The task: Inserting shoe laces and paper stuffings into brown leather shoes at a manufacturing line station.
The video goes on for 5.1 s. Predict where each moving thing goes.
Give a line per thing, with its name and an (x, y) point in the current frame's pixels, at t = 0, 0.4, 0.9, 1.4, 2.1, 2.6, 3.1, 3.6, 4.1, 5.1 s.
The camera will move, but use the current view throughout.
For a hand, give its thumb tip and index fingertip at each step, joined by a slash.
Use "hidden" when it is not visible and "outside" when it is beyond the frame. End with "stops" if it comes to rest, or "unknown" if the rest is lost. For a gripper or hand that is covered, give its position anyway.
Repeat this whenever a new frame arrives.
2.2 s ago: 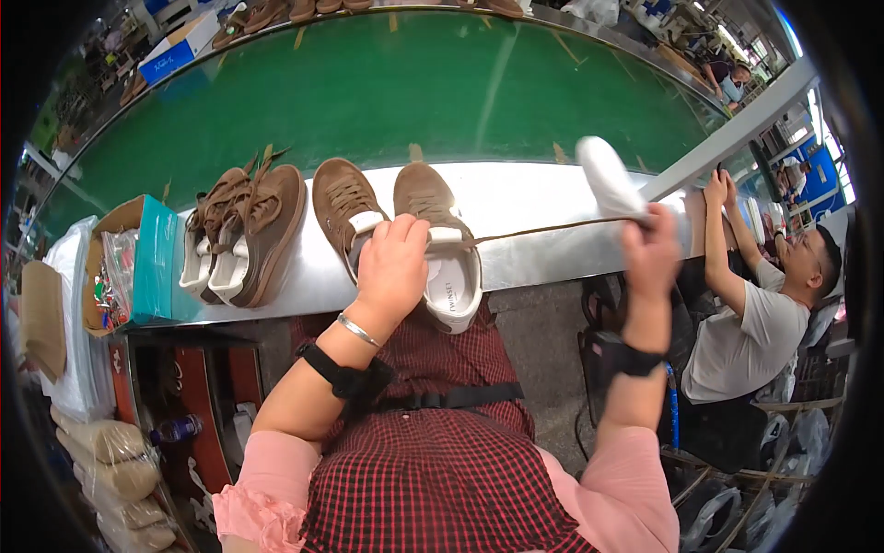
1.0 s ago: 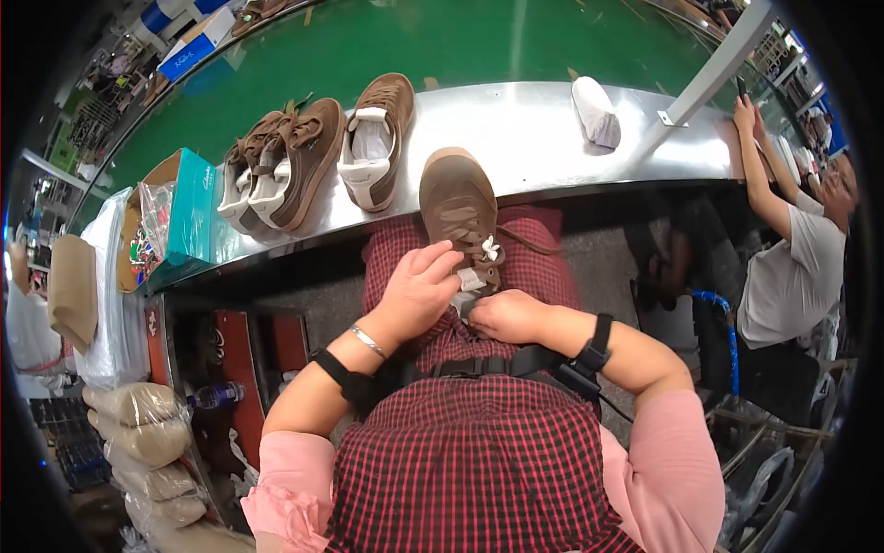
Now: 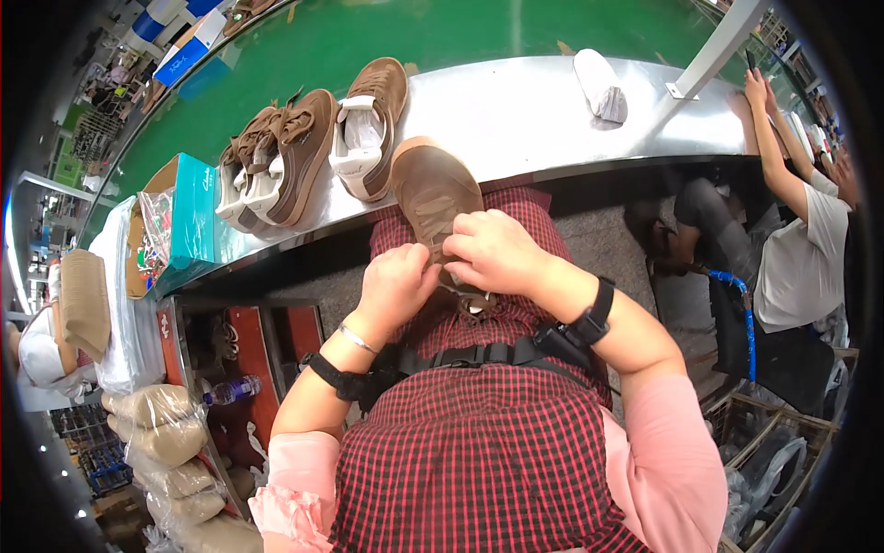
brown leather sneaker with white flower charm: (442, 218) (447, 214) (452, 233) (452, 234) (454, 233) (462, 231) (455, 224) (434, 227) (438, 218) (458, 228)
flat brown shoelace: (442, 242) (454, 235) (454, 228) (461, 233) (464, 245) (592, 204) (460, 243) hidden hidden (493, 241)
left hand: (436, 270)/(423, 264) (441, 264)/(441, 246) (451, 163)/(454, 148) (450, 175)/(455, 157) (454, 174)/(460, 157) (457, 174)/(464, 156) (452, 185)/(449, 167) (423, 198)/(420, 191) (434, 201)/(435, 194) (455, 191)/(451, 183)
right hand: (461, 261)/(462, 254) (488, 246)/(474, 233) (488, 231)/(495, 222) (483, 243)/(488, 247) (469, 243)/(482, 245) (799, 198)/(783, 170) (465, 257)/(462, 242) (409, 266)/(415, 255) (430, 274)/(445, 261) (546, 254)/(550, 247)

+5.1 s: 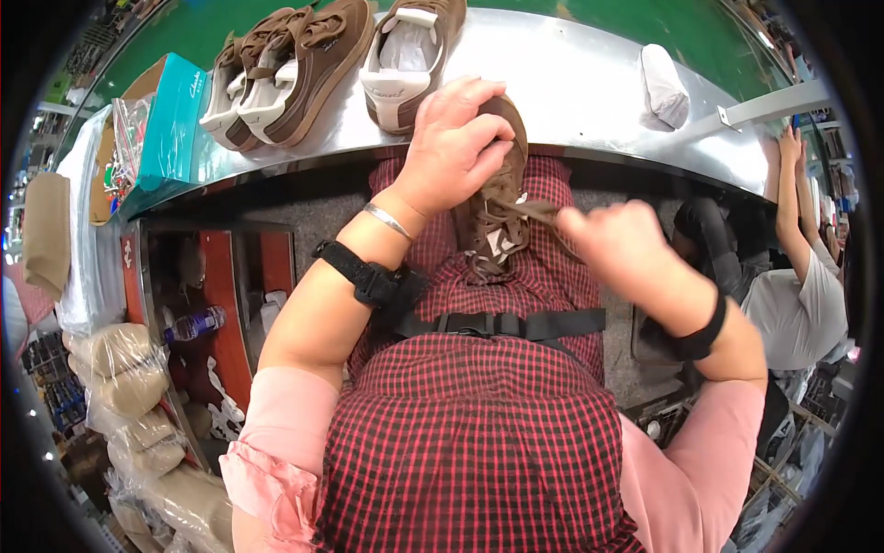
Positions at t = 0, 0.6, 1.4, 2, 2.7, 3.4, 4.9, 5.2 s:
brown leather sneaker with white flower charm: (495, 187) (486, 187) (474, 172) (466, 170) (470, 173) (469, 167) (469, 174) (466, 167)
flat brown shoelace: (525, 209) (560, 183) (476, 182) (490, 213) (471, 202) (481, 211) (434, 243) (385, 302)
left hand: (500, 145)/(499, 136) (498, 136)/(497, 130) (473, 229)/(461, 163) (439, 227)/(440, 205) (448, 127)/(425, 140) (461, 172)/(447, 183) (234, 218)/(298, 214) (119, 274)/(217, 250)
right hand: (579, 238)/(584, 232) (630, 132)/(635, 134) (478, 230)/(465, 185) (533, 264)/(532, 254) (502, 287)/(493, 276) (489, 290)/(477, 287) (510, 242)/(504, 206) (454, 323)/(450, 312)

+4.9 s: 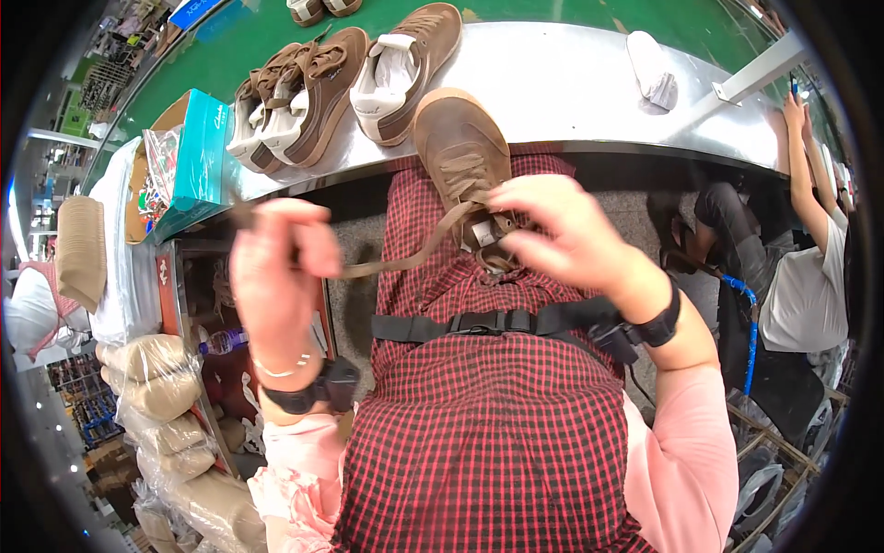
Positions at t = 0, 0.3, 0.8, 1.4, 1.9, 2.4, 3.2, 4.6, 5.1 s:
brown leather sneaker with white flower charm: (466, 173) (465, 168) (451, 160) (469, 169) (469, 172) (468, 171) stops
flat brown shoelace: (435, 235) (392, 287) (497, 215) (502, 202) (503, 207) (473, 236) (472, 200) (455, 194) (464, 197)
left hand: (257, 216)/(313, 214) (161, 244)/(241, 225) (499, 294)/(521, 239) (506, 283)/(519, 268) (377, 263)/(381, 249) (419, 345)/(423, 334) (437, 238)/(432, 222) (455, 229)/(456, 220) (453, 230)/(452, 220)
right hand: (513, 235)/(503, 200) (467, 318)/(465, 309) (480, 314)/(454, 304) (558, 180)/(535, 162) (566, 216)/(559, 216) (489, 275)/(483, 267) (505, 215)/(496, 201) (466, 211)/(471, 208) (480, 213)/(478, 210)

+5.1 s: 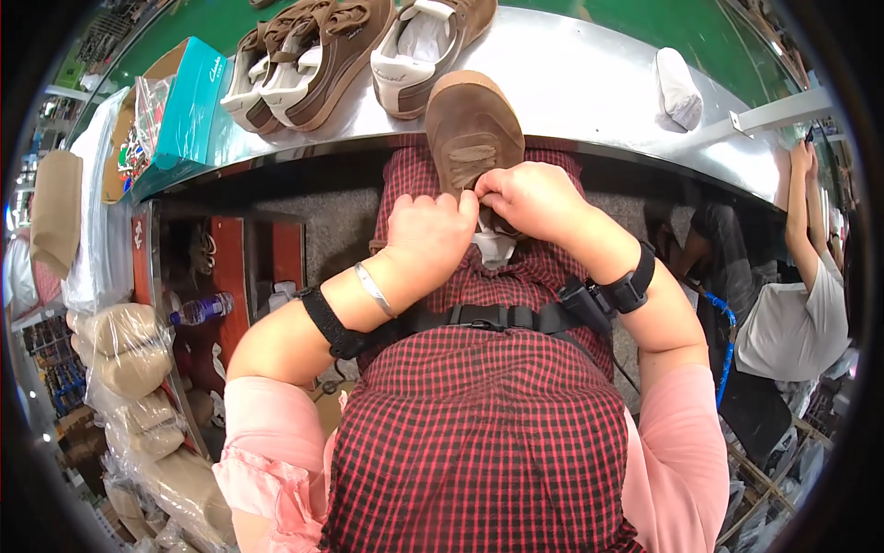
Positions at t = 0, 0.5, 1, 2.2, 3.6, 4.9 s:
left hand: (459, 216)/(460, 205) (467, 223)/(465, 211) (470, 224)/(470, 208) (467, 212)/(470, 209) (480, 240)/(477, 232) (459, 210)/(452, 205)

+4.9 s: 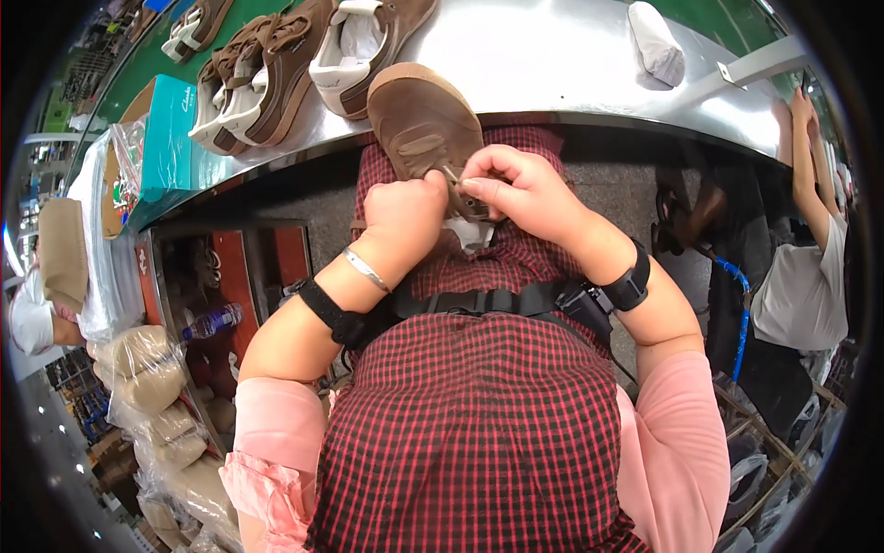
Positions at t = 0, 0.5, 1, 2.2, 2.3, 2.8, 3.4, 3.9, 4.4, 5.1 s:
flat brown shoelace: (445, 171) (428, 176) (429, 167) (446, 173) (443, 172) (433, 208) (456, 183) (451, 203) (420, 213) (457, 175)
left hand: (431, 198)/(424, 194) (426, 204)/(429, 196) (427, 206)/(427, 195) (464, 211)/(443, 211) (463, 212)/(442, 214) (376, 261)/(365, 259) (310, 259)/(303, 253) (336, 226)/(337, 162) (292, 140)/(326, 182) (420, 190)/(427, 220)
right hand: (468, 187)/(463, 181) (441, 188)/(437, 182) (453, 194)/(449, 190) (462, 189)/(463, 181) (458, 188)/(462, 179) (480, 176)/(476, 144) (542, 179)/(532, 152) (550, 233)/(543, 213) (480, 200)/(472, 176) (509, 191)/(509, 176)

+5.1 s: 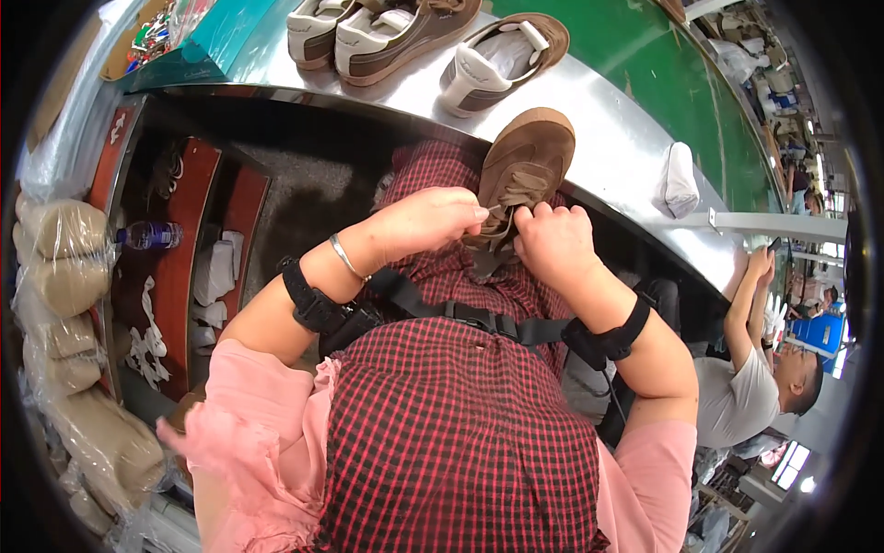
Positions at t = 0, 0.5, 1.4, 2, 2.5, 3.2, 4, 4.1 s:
brown leather sneaker with white flower charm: (518, 187) (528, 183) (537, 189) stops
flat brown shoelace: (504, 207) (521, 213) (506, 202) (516, 206) (519, 204) (517, 211) (525, 209) (527, 212)
left hand: (487, 207)/(473, 234) (509, 220)/(514, 209) (496, 206)/(503, 196) (504, 205)/(510, 203) (517, 200)/(521, 196) (512, 207)/(517, 206) (518, 203)/(532, 200) (519, 211)/(533, 208)
right hand: (527, 238)/(533, 226) (524, 241)/(525, 226) (511, 229)/(510, 218) (519, 230)/(519, 217) (518, 230)/(521, 223) (518, 233)/(524, 228) stops

